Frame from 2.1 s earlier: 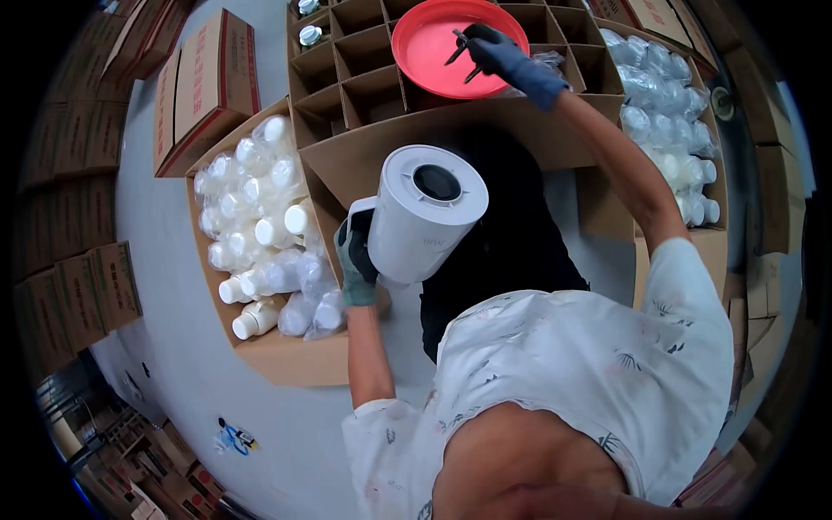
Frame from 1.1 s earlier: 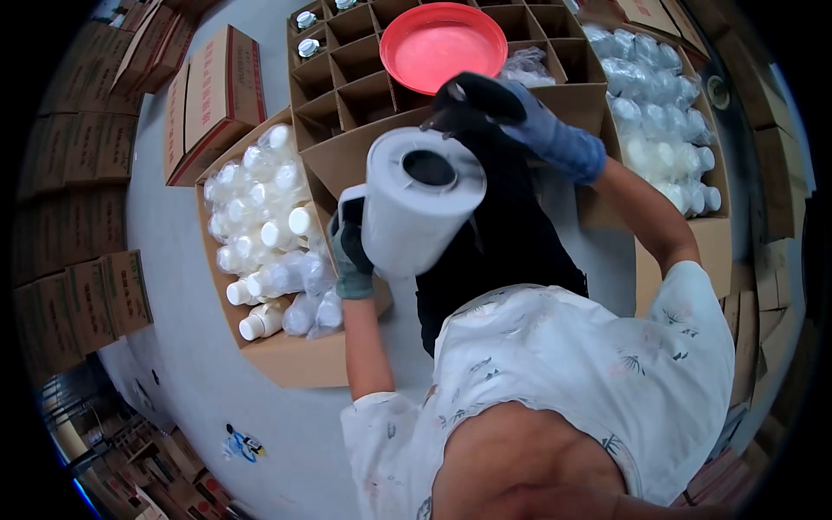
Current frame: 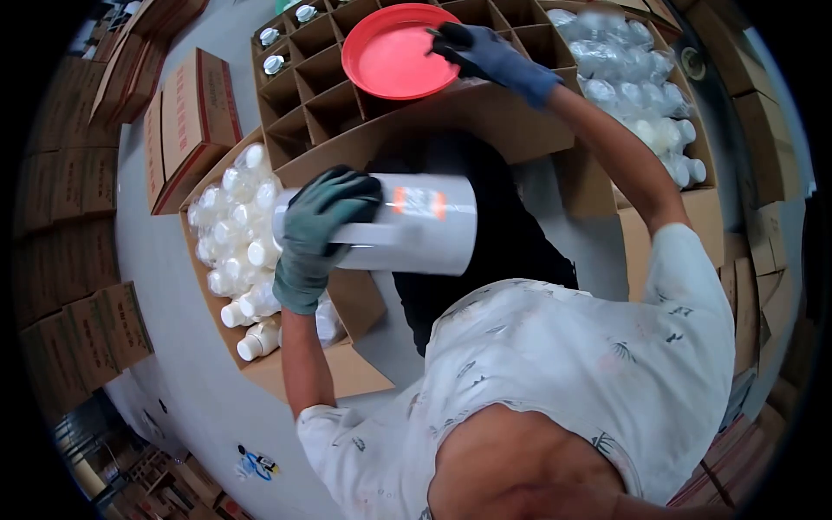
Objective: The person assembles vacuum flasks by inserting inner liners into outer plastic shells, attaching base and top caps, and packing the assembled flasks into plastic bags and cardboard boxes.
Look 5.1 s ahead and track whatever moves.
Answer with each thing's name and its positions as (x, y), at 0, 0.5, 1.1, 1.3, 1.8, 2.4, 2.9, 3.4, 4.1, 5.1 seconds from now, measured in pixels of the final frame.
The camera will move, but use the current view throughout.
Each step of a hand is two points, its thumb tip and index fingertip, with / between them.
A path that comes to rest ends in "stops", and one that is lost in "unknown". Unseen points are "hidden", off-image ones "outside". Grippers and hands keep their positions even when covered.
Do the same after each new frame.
lavender vacuum flask: (383, 224) (458, 239) (467, 235) (466, 235) (463, 254) (459, 249) (459, 249) (459, 249) (459, 249) (295, 353)
two-pronged metal wrench: (441, 40) (432, 62) stops
clear plastic bag: hidden hidden hidden hidden (600, 131) (604, 49) (390, 25) (355, 114) (385, 188) (289, 354)
left hand: (361, 222)/(374, 202) (452, 234)/(453, 202) (432, 235)/(412, 197) (373, 214)/(351, 187) (461, 181)/(463, 148) (473, 126)/(465, 77) (388, 78)/(385, 76) (340, 170)/(336, 151) (407, 280)/(392, 248) (323, 377)/(322, 362)
right hand: (434, 54)/(434, 54) (584, 80)/(588, 71) (604, 104)/(615, 103) (608, 80)/(610, 82) (595, 94)/(600, 92) outside (355, 47)/(321, 0) (431, 111)/(422, 86) (492, 213)/(488, 193) (337, 330)/(319, 319)

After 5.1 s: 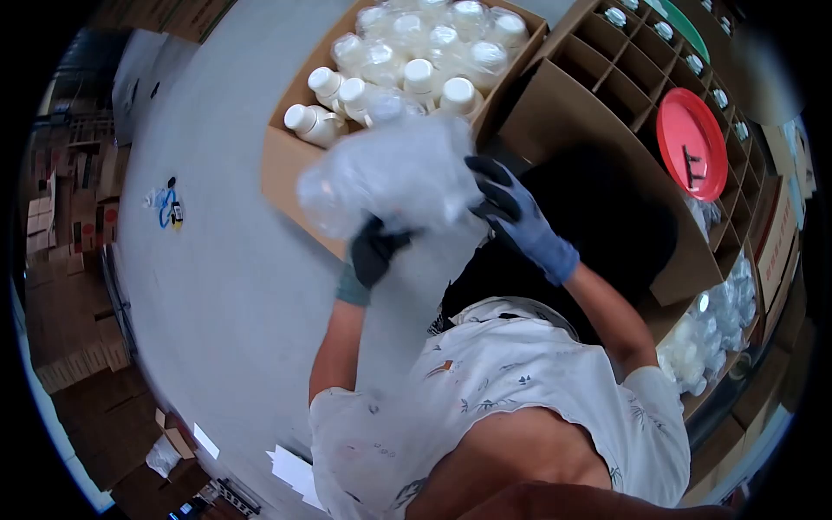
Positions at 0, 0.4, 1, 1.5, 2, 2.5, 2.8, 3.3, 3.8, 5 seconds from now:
lavender vacuum flask: (387, 175) (331, 119) (330, 129) stops
clear plastic bag: (390, 172) (331, 121) (328, 131) stops
white flask shell with handle: (363, 104) (363, 104) (364, 107) (390, 38) (595, 292) (600, 186) (594, 276) (589, 278) (593, 277) (591, 262)
white cup cap: (354, 92) (354, 92) (356, 94) (378, 10) (728, 181) (702, 163) stops
white base cap with black center: hidden hidden hidden hidden hidden (677, 159) (623, 231) (619, 232) (629, 231) (695, 119)
left hand: (375, 221)/(386, 209) (305, 133)/(307, 128) (383, 117)/(387, 116) (374, 73)/(365, 74) (587, 236)/(601, 224) (552, 216)/(569, 198) (620, 201)/(627, 194) (611, 202)/(618, 198) (645, 247)/(671, 208) (668, 162)/(686, 145)
right hand: (489, 218)/(482, 189) (541, 167)/(538, 141) (528, 151)/(525, 131) (538, 138)/(559, 89) (738, 206)/(742, 168) (711, 255)/(711, 228) (658, 280)/(673, 264) (675, 280)/(680, 257) (685, 256)/(696, 233) (722, 102)/(730, 102)

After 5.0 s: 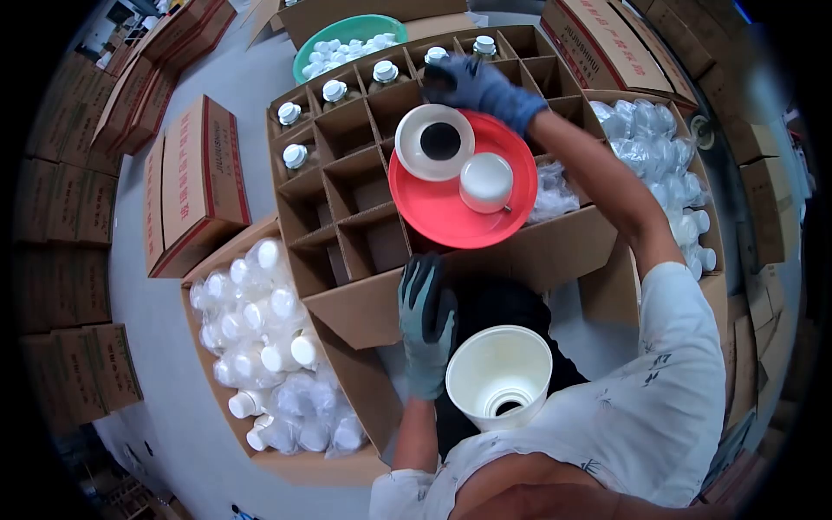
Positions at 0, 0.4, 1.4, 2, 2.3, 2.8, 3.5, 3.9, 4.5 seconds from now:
white flask shell with handle: (499, 380) (499, 380) (499, 380) (455, 422) (444, 426) (436, 409) (501, 408) (504, 410) (498, 395)
white cup cap: (486, 182) (486, 182) (486, 182) (486, 182) (486, 182) (486, 182) (487, 196) (586, 289) (601, 371)
silver glass flask liner: (485, 48) (481, 49) (444, 378) (498, 390) (466, 421) (481, 393) (505, 407) (494, 409) (497, 403)
left hand: (445, 301)/(439, 263) (445, 281)/(443, 248) (445, 434)/(373, 373) (434, 441)/(417, 425) (422, 418)/(418, 398) (409, 414)/(411, 394) (508, 413)/(499, 379) (482, 441)/(483, 415) (467, 462)/(455, 440)
right hand: (429, 93)/(436, 72) (476, 55)/(477, 34) (525, 332)/(506, 307) (527, 483)/(502, 437) (503, 502)/(463, 480) (498, 476)/(499, 435) (475, 209)/(458, 162) (579, 305)/(601, 237) (567, 378)/(579, 329)

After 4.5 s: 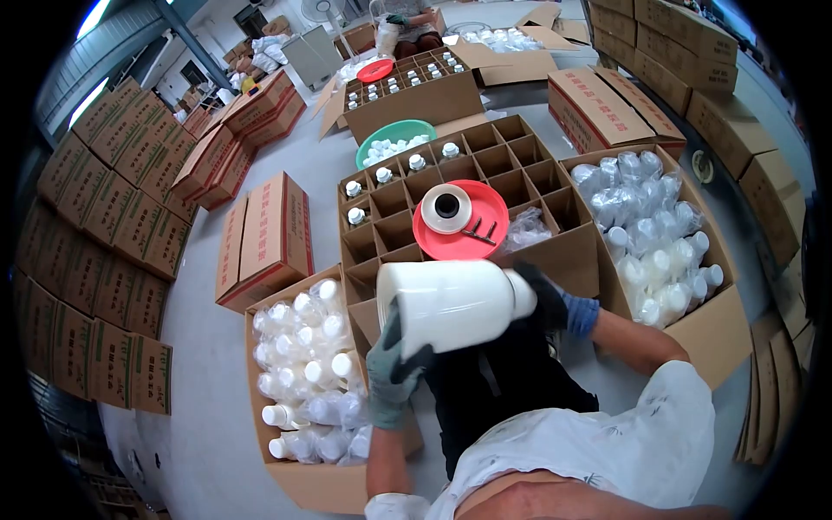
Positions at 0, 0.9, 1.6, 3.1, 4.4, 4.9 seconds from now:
white flask shell with handle: (449, 305) (459, 338) (473, 354) (477, 366) (538, 336) (527, 344)
white cup cap: (523, 294) (480, 377) (494, 402) (488, 395) (467, 346) (478, 383)
white base cap with black center: (446, 208) (446, 208) (426, 230) (469, 343) (578, 326) (560, 319)
silver glass flask liner: (456, 327) (452, 307) (467, 328) hidden hidden hidden
left hand: (427, 355)/(418, 328) (448, 352)/(447, 333) (437, 252)/(423, 224) (465, 357)/(468, 328) (511, 346)/(517, 328) (488, 335)/(491, 325)
right hand: (509, 314)/(505, 271) (470, 229)/(468, 215) (431, 232)/(423, 211) (459, 317)/(454, 319) (567, 312)/(550, 307) (558, 305)/(543, 294)

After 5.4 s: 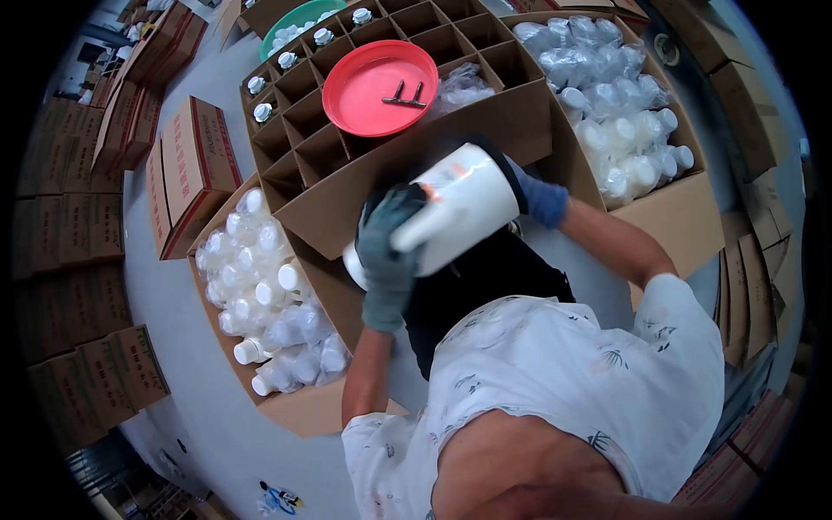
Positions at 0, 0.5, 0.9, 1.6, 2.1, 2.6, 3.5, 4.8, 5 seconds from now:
two-pronged metal wrench: (404, 97) (404, 97) (386, 86) (398, 140) (392, 165) (423, 163) (390, 74) stops
white flask shell with handle: (445, 211) (378, 215) (371, 245) (369, 217) (388, 239) (395, 219) (468, 257) (477, 266) (477, 266)
white cup cap: (355, 264) (367, 289) (374, 302) (312, 293) hidden hidden (435, 190) (457, 206) (457, 206)
white base cap with black center: (498, 178) (391, 165) (363, 200) (387, 175) (387, 197) (420, 176) hidden hidden hidden
clear plastic bag: hidden hidden hidden hidden hidden hidden hidden (430, 29) (475, 58)
left hand: (419, 229)/(427, 208) (325, 236)/(323, 218) (321, 257)/(330, 241) (342, 253)/(337, 233) (321, 243)/(337, 231) (337, 247)/(335, 228) (491, 226)/(489, 198) (440, 64)/(424, 50) (412, 66)/(415, 68)
right hand: (475, 160)/(451, 163) (376, 155)/(354, 135) (387, 96)/(378, 82) (396, 171)/(388, 164) (416, 163)/(385, 143) (416, 170)/(398, 151) (599, 101)/(606, 104) outside (446, 94)/(450, 37)

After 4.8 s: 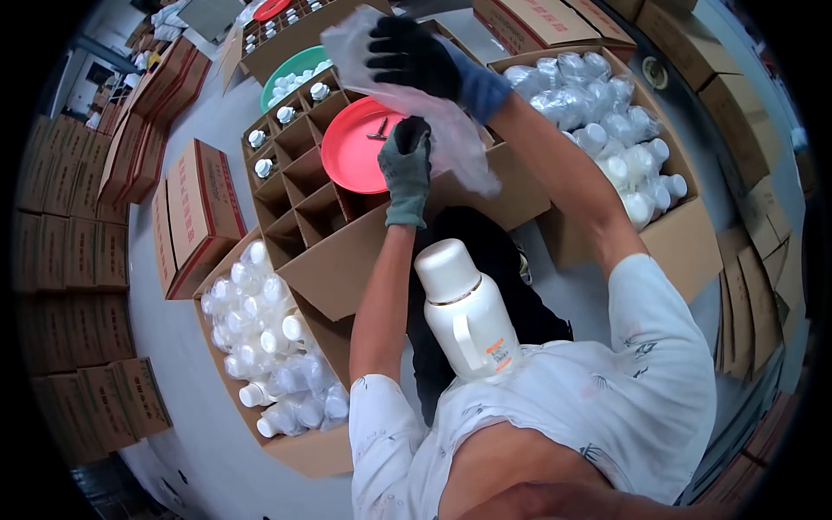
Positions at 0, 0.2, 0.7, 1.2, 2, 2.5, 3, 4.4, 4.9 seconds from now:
white flask shell with handle: (471, 321) (471, 321) (471, 321) (471, 321) (472, 212) (601, 149) (643, 161) hidden hidden
white cup cap: (445, 269) (445, 269) (445, 269) (445, 269) (416, 147) (545, 133) (614, 134) hidden hidden
white base cap with black center: hidden hidden hidden hidden (504, 253) (637, 146) (681, 182) hidden hidden
clear plastic bag: (416, 97) (461, 125) (441, 208) (478, 316) (464, 210) (608, 147) (651, 158) hidden hidden
blue-grey flask shell with handle: (657, 195) (657, 195) (657, 195) (657, 195) (655, 201) (651, 201) (724, 206) (421, 350) (415, 328)
blue-grey base cap: hidden hidden hidden hidden hidden hidden (703, 170) (412, 297) (397, 285)
left hand: (428, 132)/(412, 118) (402, 134)/(405, 135) (366, 254)/(392, 227) (425, 368)/(434, 362) (453, 254)/(455, 225) (601, 184)/(601, 175) (641, 171)/(643, 179) (386, 302)/(390, 288) (358, 308)/(362, 281)
right hand: (402, 38)/(377, 35) (433, 166)/(435, 107) (469, 198)/(474, 177) (539, 353)/(535, 342) (645, 200)/(643, 203) (639, 202)/(638, 206) (714, 232)/(714, 227) (437, 294)/(423, 284) (445, 281)/(424, 259)

